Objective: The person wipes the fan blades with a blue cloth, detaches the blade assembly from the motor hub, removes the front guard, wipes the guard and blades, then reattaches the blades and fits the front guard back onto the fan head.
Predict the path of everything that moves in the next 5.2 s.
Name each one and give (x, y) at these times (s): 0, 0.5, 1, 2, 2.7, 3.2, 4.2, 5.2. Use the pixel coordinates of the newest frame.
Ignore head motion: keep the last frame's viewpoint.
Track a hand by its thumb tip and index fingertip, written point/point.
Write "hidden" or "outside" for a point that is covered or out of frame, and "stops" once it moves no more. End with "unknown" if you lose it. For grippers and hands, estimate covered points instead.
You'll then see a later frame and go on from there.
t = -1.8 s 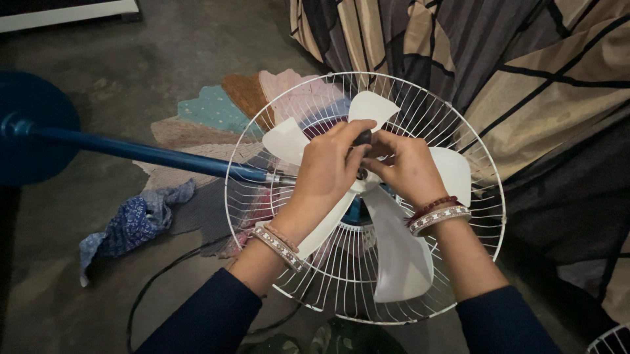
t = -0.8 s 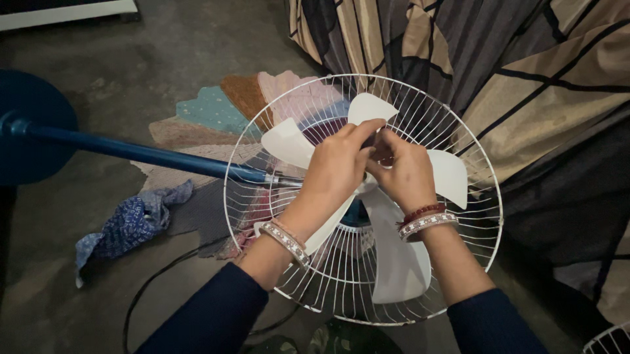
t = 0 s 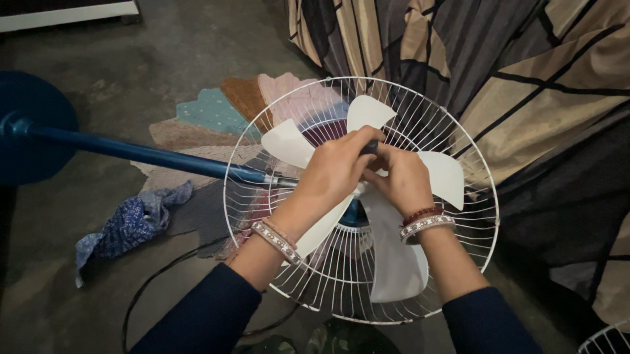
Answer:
left hand: (372, 158)/(382, 137) (367, 164)/(377, 141) (368, 159)/(380, 130) (363, 163)/(373, 139) (363, 162)/(371, 137) (367, 164)/(371, 141) (366, 157)/(374, 123) (371, 160)/(395, 124)

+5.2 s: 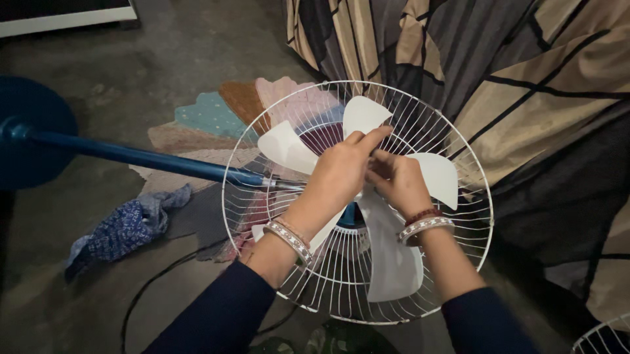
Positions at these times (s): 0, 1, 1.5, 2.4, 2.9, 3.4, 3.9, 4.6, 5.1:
black-handled screwdriver: hidden (333, 130) (171, 199) (167, 257) (191, 259) stops
white wire front fan guard: (604, 337) (604, 337) (604, 337) (604, 337) (604, 337) (604, 337) outside outside outside
left hand: (365, 163)/(388, 128) (336, 141)/(336, 119) (152, 208)/(162, 210) (173, 246)/(169, 244) (197, 196)/(199, 187) (557, 223)/(554, 209) outside outside outside
right hand: (366, 173)/(368, 158) (342, 157)/(347, 145) (199, 201)/(191, 198) (186, 249)/(183, 239) (203, 197)/(205, 182) (612, 227)/(604, 205) outside outside outside

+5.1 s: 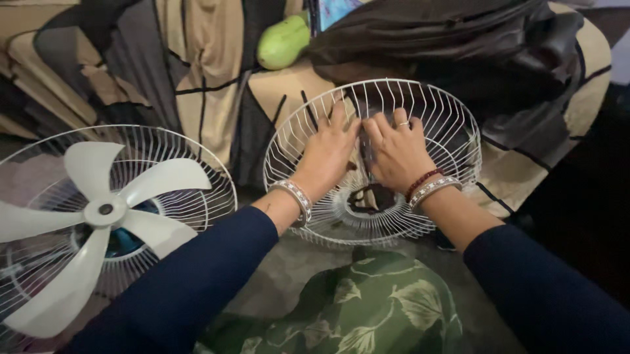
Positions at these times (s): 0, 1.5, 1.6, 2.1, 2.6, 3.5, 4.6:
white wire front fan guard: (372, 165) (22, 239) (34, 238) (51, 242) outside outside (56, 218)
left hand: (345, 164)/(354, 120) outside outside outside outside outside (41, 274)/(15, 241)
right hand: (374, 162)/(369, 121) (46, 250)/(50, 217) (30, 269)/(53, 230) (17, 287)/(55, 242) outside/(3, 242) outside (45, 232)/(53, 200)

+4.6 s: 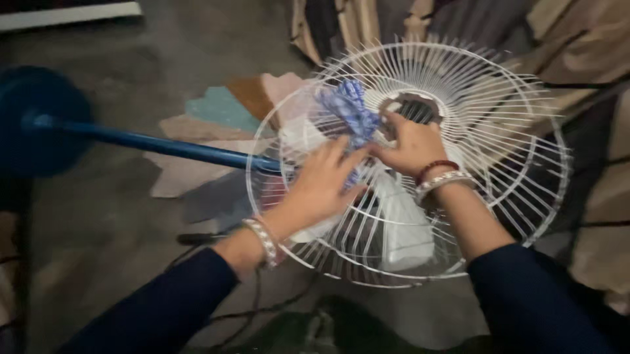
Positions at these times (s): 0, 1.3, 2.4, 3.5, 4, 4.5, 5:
white wire front fan guard: (423, 148) (414, 120) (395, 108) (376, 115) (373, 118) (404, 110) (406, 121)
blue patterned cloth: (351, 116) (346, 103) (301, 49) (306, 63) (278, 72) (276, 73) (317, 100)
left hand: (363, 183)/(369, 144) (366, 172)/(363, 146) (289, 88)/(292, 80) (327, 110)/(304, 85) (306, 100)/(313, 66) (316, 103)/(310, 65) (342, 103)/(338, 71)
right hand: (371, 144)/(384, 115) (379, 108)/(375, 96) (369, 102)/(373, 81) (335, 161)/(361, 152) (322, 138)/(342, 126) (345, 70)/(330, 76) (369, 83)/(357, 89)

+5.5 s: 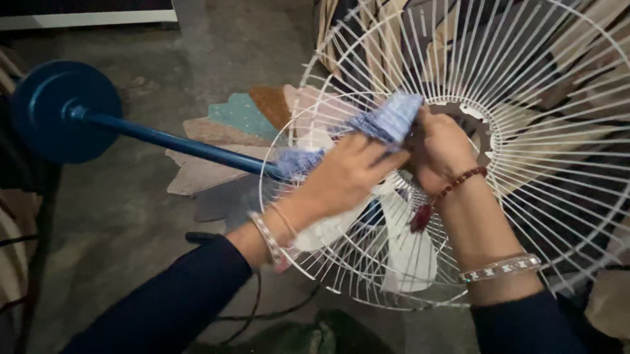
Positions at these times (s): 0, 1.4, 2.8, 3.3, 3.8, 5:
white wire front fan guard: (458, 141) (434, 139) (429, 149) (438, 145) (444, 142) (430, 142)
blue patterned cloth: (369, 128) (333, 109) (306, 84) (298, 93) (307, 73) (259, 167)
left hand: (378, 161)/(404, 140) (374, 120)/(382, 103) (317, 92)/(316, 73) (299, 75)/(298, 67) (342, 106)/(341, 100) (286, 67)/(270, 63)
right hand: (415, 108)/(400, 114) (417, 105)/(408, 141) (437, 103)/(446, 148) (408, 102)/(417, 146) (391, 110)/(410, 144) (360, 162)/(389, 164)

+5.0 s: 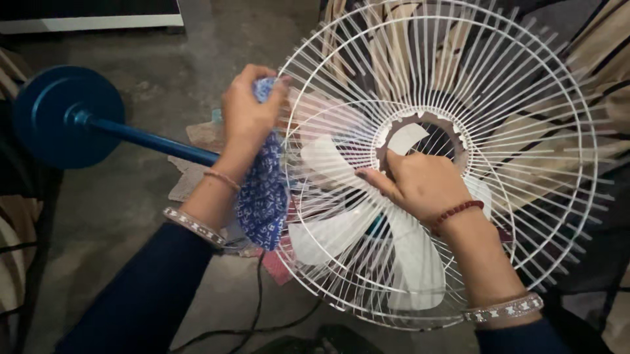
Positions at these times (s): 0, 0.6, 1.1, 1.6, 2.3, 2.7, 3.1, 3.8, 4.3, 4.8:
white wire front fan guard: (433, 152) (420, 155) (455, 148) (436, 149) (439, 151) (444, 151) (436, 147) (435, 154) (434, 159) (428, 159)
blue patterned cloth: (263, 177) (271, 168) (344, 120) (299, 130) (311, 115) (285, 105) (371, 132) (359, 141) (256, 110) (255, 112)
left hand: (289, 79)/(274, 76) (246, 50)/(243, 50) (382, 169)/(388, 141) (296, 100)/(300, 67) (314, 115)/(335, 86) (292, 100)/(311, 80) (386, 165)/(404, 156) (392, 165)/(403, 158) (283, 108)/(300, 88) (290, 90)/(283, 65)
right hand: (363, 172)/(392, 174) (413, 129)/(414, 138) (407, 139)/(413, 144) (377, 142)/(383, 145) (372, 149)/(404, 154) (378, 166)/(404, 155) (381, 184)/(389, 170) (369, 208)/(395, 192) (360, 216)/(396, 196) (358, 222)/(385, 188)

